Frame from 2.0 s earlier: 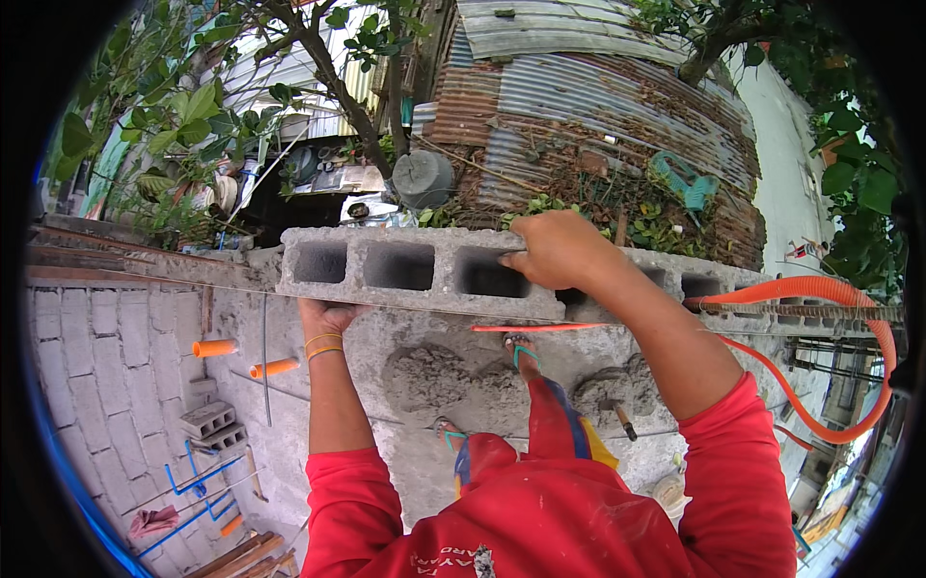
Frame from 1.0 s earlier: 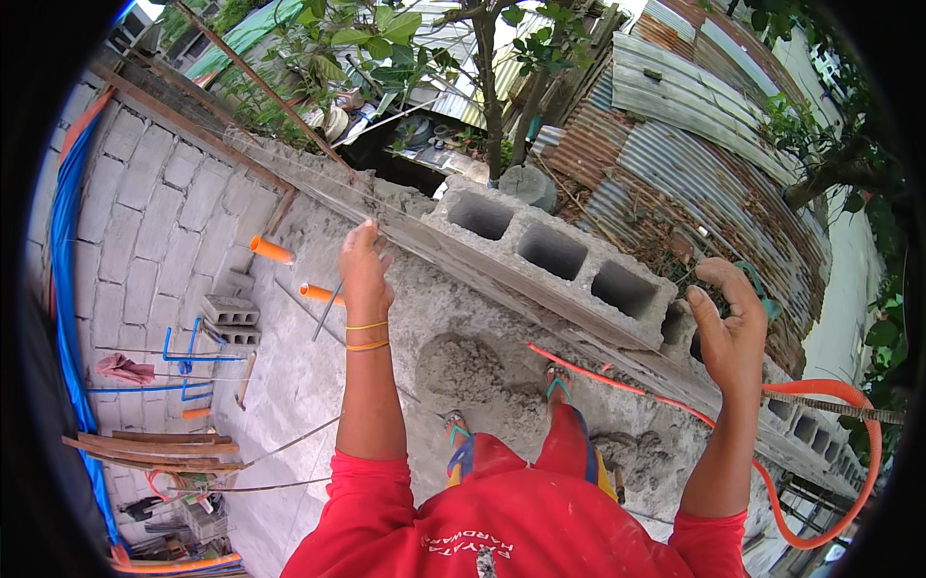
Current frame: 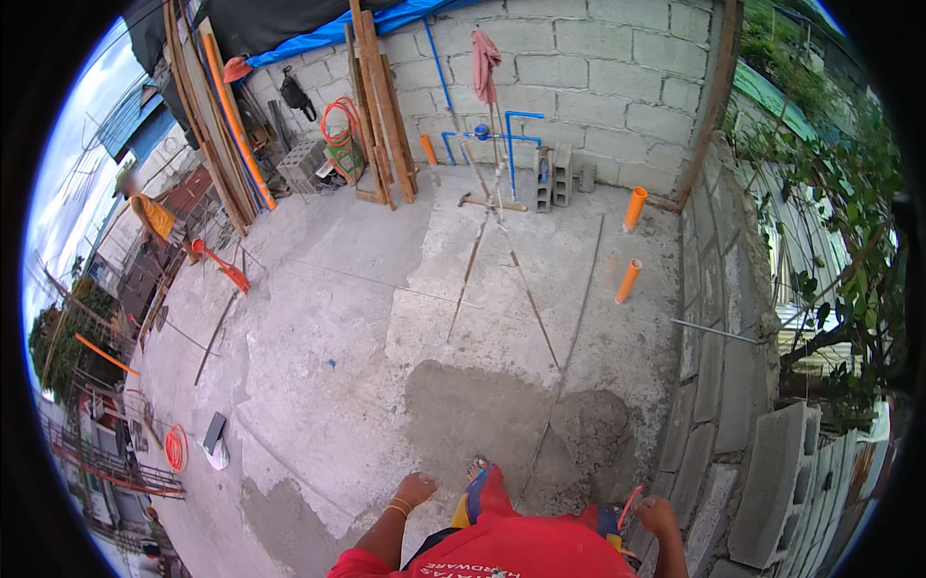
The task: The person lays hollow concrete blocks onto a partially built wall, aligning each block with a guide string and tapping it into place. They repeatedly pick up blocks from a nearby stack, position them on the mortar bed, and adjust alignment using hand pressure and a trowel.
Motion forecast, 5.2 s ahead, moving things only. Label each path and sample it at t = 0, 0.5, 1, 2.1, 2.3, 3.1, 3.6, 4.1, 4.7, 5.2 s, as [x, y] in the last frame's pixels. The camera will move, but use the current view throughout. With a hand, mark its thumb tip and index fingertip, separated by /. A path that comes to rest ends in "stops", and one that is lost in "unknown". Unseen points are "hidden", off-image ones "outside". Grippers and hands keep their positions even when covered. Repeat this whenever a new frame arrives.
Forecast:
left hand: [433, 487]/[428, 485] [343, 492]/[339, 493] [290, 381]/[295, 388] [236, 257]/[238, 261] [234, 249]/[237, 253] [242, 189]/[242, 192] [250, 177]/[250, 180] [253, 167]/[255, 167] [257, 159]/[260, 158] [277, 156]/[281, 153]
right hand: [634, 506]/[638, 508] [505, 401]/[514, 405] [399, 289]/[409, 293] [291, 181]/[294, 183] [275, 172]/[277, 174] [277, 172]/[278, 175] [260, 151]/[263, 154] [273, 165]/[279, 165] [278, 169]/[280, 171] [264, 151]/[267, 153]

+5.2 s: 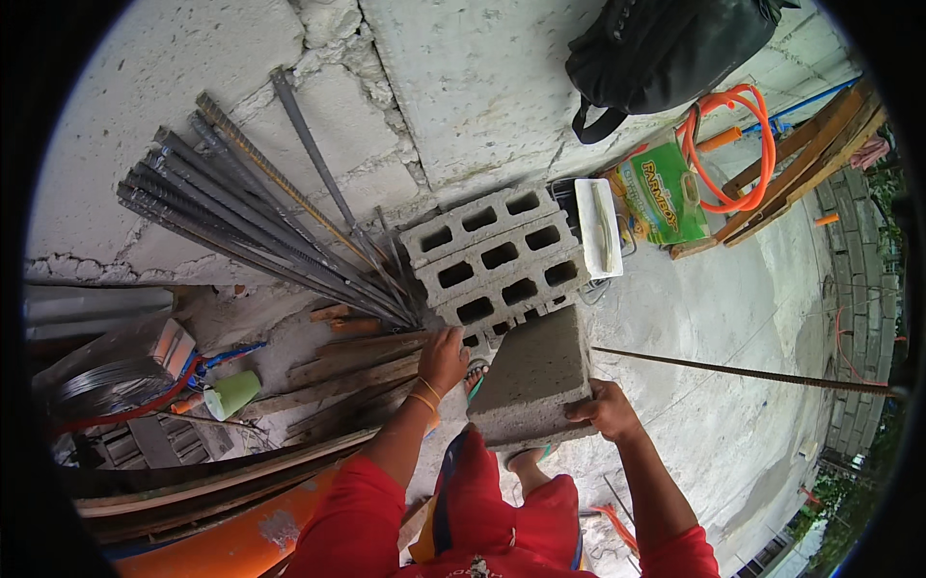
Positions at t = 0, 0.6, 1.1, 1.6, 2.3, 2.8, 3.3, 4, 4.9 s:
gray hollow concrete block: [532, 379] [603, 523] [608, 568] [628, 556] [728, 488] [775, 441] [813, 393] [838, 324] [853, 253]
gray hollow concrete block: [514, 293] [516, 287] [527, 342] [577, 382] [633, 426] [732, 350] [778, 301] [816, 232] [820, 207]
left hand: [465, 350]/[462, 328] [460, 333]/[466, 318] [525, 358]/[521, 323] [485, 505]/[466, 465] [648, 451]/[629, 426] [773, 363]/[760, 345] [795, 317]/[781, 308] [832, 244]/[822, 228] [835, 213]/[829, 205]
right hand: [571, 416]/[568, 400] [608, 563]/[613, 547] outside [629, 576]/[625, 571] [732, 510]/[725, 504] [782, 455]/[770, 455] [819, 408]/[810, 408] [842, 333]/[835, 334] [858, 263]/[853, 266]

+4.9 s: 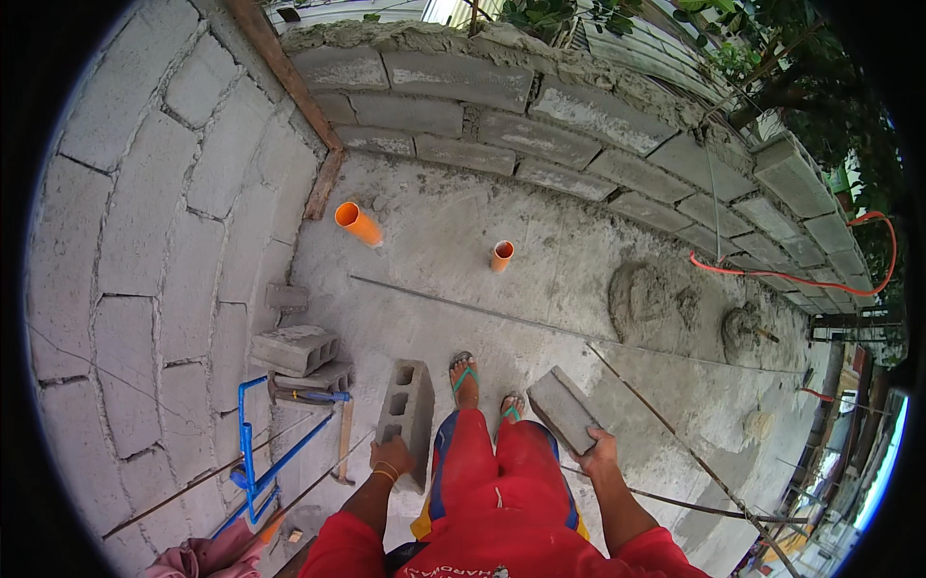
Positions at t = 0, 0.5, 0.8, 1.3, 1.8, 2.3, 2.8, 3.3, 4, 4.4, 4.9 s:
gray hollow concrete block: [566, 412] [557, 280] [554, 264] [555, 278] [549, 273] stops
gray hollow concrete block: [405, 422] [409, 365] [410, 354] [420, 342] stops
left hand: [413, 458]/[395, 445] [417, 376]/[401, 370] [415, 351]/[401, 349] [421, 312]/[413, 311] [428, 356]/[408, 332] [482, 537]/[470, 535] outside outside outside outside outside
right hand: [590, 430]/[588, 425] [583, 291]/[575, 292] [580, 275]/[573, 278] [585, 294]/[579, 298] [588, 295]/[588, 313] [565, 321]/[565, 325] [431, 464]/[433, 458] [366, 564]/[367, 560] outside outside outside

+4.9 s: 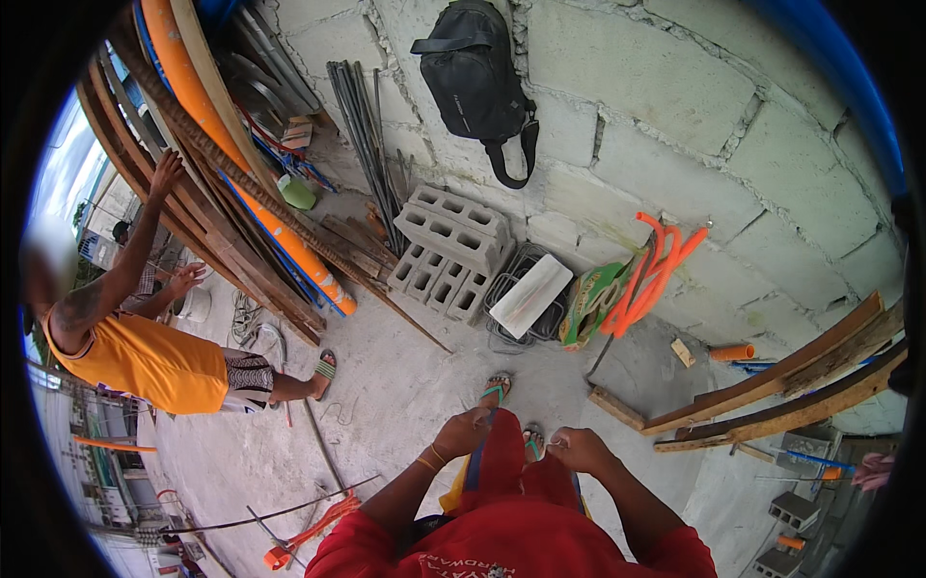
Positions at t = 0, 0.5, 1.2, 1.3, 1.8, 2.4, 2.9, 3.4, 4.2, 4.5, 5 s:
gray hollow concrete block: [447, 236] [447, 236] [440, 245] [441, 250] [483, 277] [578, 473] [548, 527] [528, 546] outside outside outside
gray hollow concrete block: [460, 212] [460, 212] [460, 212] [460, 212] [460, 212] [463, 216] [452, 233] [458, 268] [604, 466] [650, 506] [736, 522]
left hand: [487, 427]/[486, 414] [500, 408]/[513, 412] [492, 411]/[501, 414] [489, 408]/[498, 410] [483, 399]/[488, 402] [498, 237]/[483, 226] [485, 248]/[471, 240] [458, 240]/[456, 239] [631, 471]/[624, 463] [681, 510]/[674, 502] [758, 527]/[749, 524]
right hand: [549, 449]/[555, 441] [473, 277]/[472, 253] [467, 273]/[467, 269] [464, 286]/[464, 278] [486, 313]/[488, 311] [561, 527]/[573, 526] [520, 575]/outside [488, 576]/outside outside outside outside

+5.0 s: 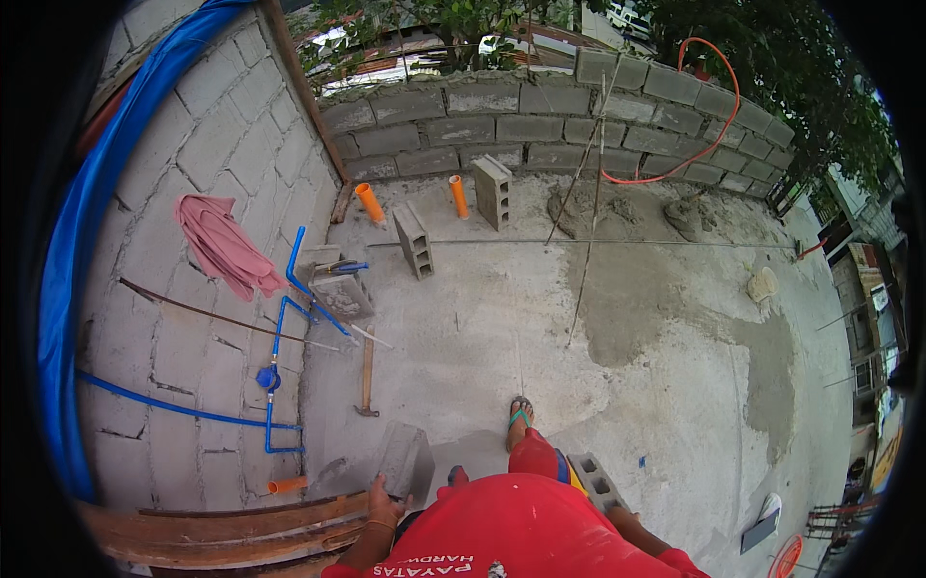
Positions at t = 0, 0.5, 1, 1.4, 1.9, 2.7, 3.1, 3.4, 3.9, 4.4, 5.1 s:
gray hollow concrete block: [596, 484] [579, 362] [541, 291] [522, 274] [511, 253] [498, 167] [503, 164] [500, 142] [502, 108] [504, 95] [510, 93]
gray hollow concrete block: [404, 462] [411, 389] [403, 311] [396, 288] [398, 303] [396, 297] [396, 297] [396, 297] hidden hidden hidden
left hand: [380, 471]/[389, 471] [388, 377]/[396, 384] [387, 296]/[391, 305] [382, 277]/[388, 286] [384, 293]/[389, 307] [394, 230]/[394, 237] [436, 191]/[435, 198] [473, 175]/[471, 183] [491, 140]/[497, 150] [470, 109]/[472, 114] [466, 98]/[465, 101]
right hand: [595, 525]/[608, 515] [595, 402]/[607, 393] [559, 312]/[574, 301] [539, 286]/[553, 278] [526, 254]/[541, 248] [517, 157]/[518, 171] [526, 156]/[520, 169] [524, 130]/[520, 143] [510, 57]/[507, 74] [544, 64]/[540, 81] [557, 80]/[557, 94]

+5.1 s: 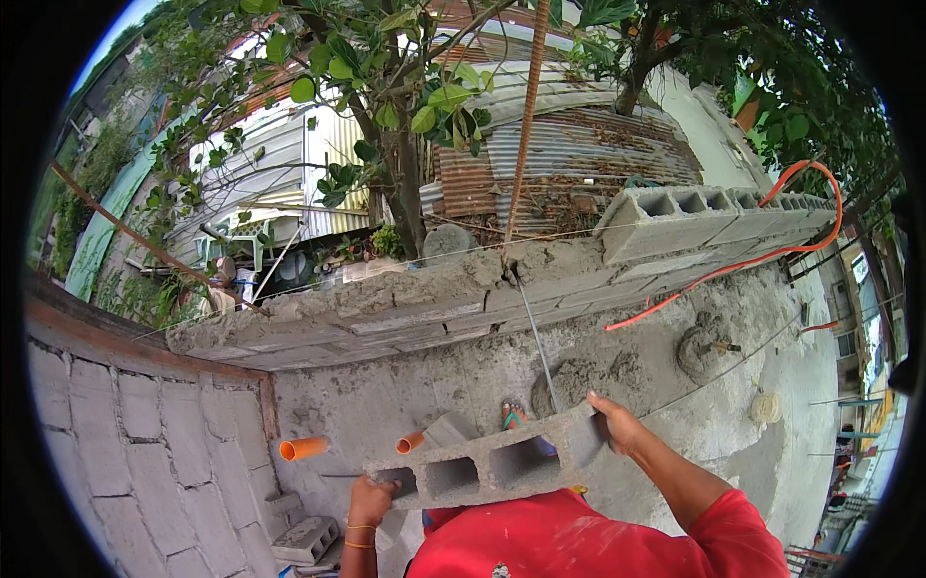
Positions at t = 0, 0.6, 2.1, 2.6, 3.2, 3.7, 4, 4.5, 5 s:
gray hollow concrete block: [485, 462] [515, 390] [503, 181] [500, 200] [506, 229] [505, 234] [508, 233] [512, 229] [520, 226]
left hand: [396, 485]/[394, 477] [185, 334]/[184, 310] [382, 191]/[361, 205] [392, 225]/[377, 236] [411, 250]/[392, 258] [418, 252]/[400, 260] [421, 250]/[403, 257] [424, 248]/[406, 258] [433, 240]/[412, 251]
right hand: [589, 396]/[579, 399] [780, 365]/[763, 301] [614, 173]/[591, 177] [603, 164]/[583, 187] [591, 197]/[572, 208] [588, 202]/[575, 216] [583, 189]/[599, 199] [590, 219]/[602, 222] [604, 214]/[612, 218]

